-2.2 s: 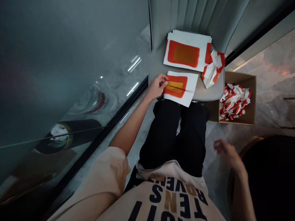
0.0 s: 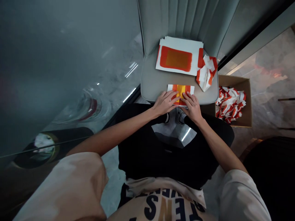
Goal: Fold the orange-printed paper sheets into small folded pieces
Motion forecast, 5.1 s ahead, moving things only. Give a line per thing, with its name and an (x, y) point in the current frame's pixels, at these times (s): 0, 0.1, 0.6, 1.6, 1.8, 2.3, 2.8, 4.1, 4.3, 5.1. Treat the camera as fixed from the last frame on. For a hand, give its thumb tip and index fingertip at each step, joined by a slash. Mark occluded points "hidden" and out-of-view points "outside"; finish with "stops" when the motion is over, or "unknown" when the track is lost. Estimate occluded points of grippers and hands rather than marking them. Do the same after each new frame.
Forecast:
left hand: (178, 106)/(180, 98) (177, 106)/(181, 98) (177, 104)/(180, 100) (177, 106)/(180, 101) (177, 105)/(180, 102) (177, 105)/(180, 102) (177, 104)/(179, 102) (177, 103)/(178, 103) (178, 103)/(179, 103) (178, 97)/(180, 98)
right hand: (180, 106)/(179, 99) (180, 107)/(179, 99) (181, 106)/(180, 101) (180, 106)/(180, 102) (180, 105)/(180, 102) (180, 105)/(181, 103) (180, 105)/(179, 102) (179, 105)/(178, 103) (180, 104)/(179, 103) (181, 99)/(179, 97)

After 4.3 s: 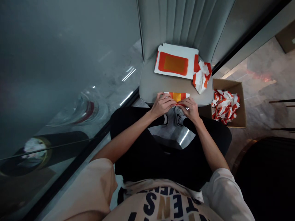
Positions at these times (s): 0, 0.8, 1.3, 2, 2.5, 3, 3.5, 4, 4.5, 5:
folded white paper with orange and gold print: (177, 98) (178, 98) (176, 93) (176, 94) (178, 91) (177, 92) (176, 93) (176, 92) (173, 94) (174, 95)
left hand: (176, 105)/(177, 104) (176, 99)/(178, 100) (171, 99)/(175, 99) (174, 100)/(169, 93) (171, 95)/(167, 91) (171, 93)/(169, 90) (170, 96)/(168, 90) (171, 95)/(171, 91) (169, 91)/(167, 90) (170, 91)/(168, 91)
right hand: (178, 106)/(177, 105) (179, 101)/(177, 99) (176, 102)/(174, 100) (177, 88)/(179, 88) (183, 87)/(186, 89) (182, 92)/(187, 90) (181, 94)/(188, 93) (180, 95)/(186, 94) (178, 97)/(184, 91) (179, 95)/(181, 99)

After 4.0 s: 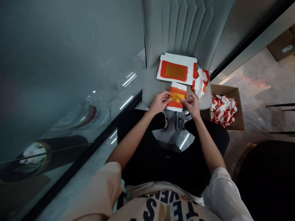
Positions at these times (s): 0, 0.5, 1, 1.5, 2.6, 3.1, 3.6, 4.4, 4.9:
folded white paper with orange and gold print: (177, 97) (174, 98) (174, 99) (174, 101) (174, 103) (173, 113) (177, 101) (178, 97) (176, 95)
left hand: (172, 100)/(172, 96) (170, 96)/(168, 95) (171, 96)/(169, 96) (173, 98)/(172, 96) (172, 93)/(173, 97) (178, 102)/(178, 105) (174, 99)/(173, 100) (174, 101)/(174, 102) (172, 98)/(169, 96)
right hand: (181, 99)/(186, 99) (179, 101)/(185, 96) (180, 99)/(181, 103) (179, 100)/(180, 101) (182, 97)/(182, 101) (178, 101)/(179, 98) (187, 95)/(191, 92) (182, 99)/(183, 101) (182, 99)/(186, 100)

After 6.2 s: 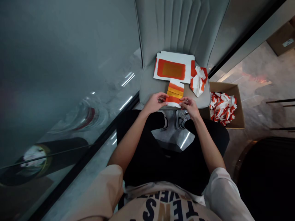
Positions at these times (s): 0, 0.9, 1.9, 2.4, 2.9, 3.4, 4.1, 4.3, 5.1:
folded white paper with orange and gold print: (175, 94) (180, 94) (172, 100) (174, 100) stops
right hand: (179, 103)/(182, 100) (186, 96)/(187, 96) (184, 93)/(182, 95) (176, 98)/(179, 96) (177, 101)/(175, 97) (177, 105)/(174, 98) (178, 96)/(182, 96) (179, 96)/(181, 94) (179, 96)/(175, 95)

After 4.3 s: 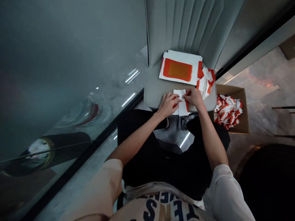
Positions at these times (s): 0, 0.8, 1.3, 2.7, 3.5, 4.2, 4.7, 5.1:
folded white paper with orange and gold print: (181, 102) (180, 103) (180, 103) (178, 103) (178, 104) (178, 105) (177, 107) (172, 107)
left hand: (179, 104)/(182, 103) (181, 102)/(180, 95) (181, 102)/(183, 95) (175, 95)/(174, 92) (175, 95)/(176, 93) (176, 97)/(176, 98) (175, 99)/(176, 97) (176, 95)/(176, 94)
right hand: (184, 97)/(186, 96) (184, 98)/(180, 96) (185, 99)/(182, 99) (178, 102)/(177, 99) (177, 99)/(176, 94) (178, 100)/(176, 94) (178, 94)/(176, 92) (179, 102)/(182, 101)

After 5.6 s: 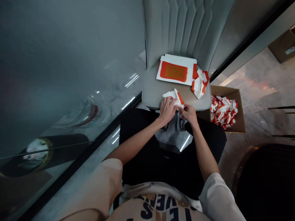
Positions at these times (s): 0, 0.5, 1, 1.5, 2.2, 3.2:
left hand: (177, 106)/(177, 100) (176, 105)/(179, 102) (174, 103)/(181, 99) (173, 105)/(183, 98) (175, 105)/(181, 101) (174, 104)/(179, 95)
right hand: (179, 106)/(181, 110) (183, 97)/(185, 98) (183, 97)/(184, 97) (181, 97)/(184, 97) (182, 95)/(182, 94) (179, 98)/(178, 98)

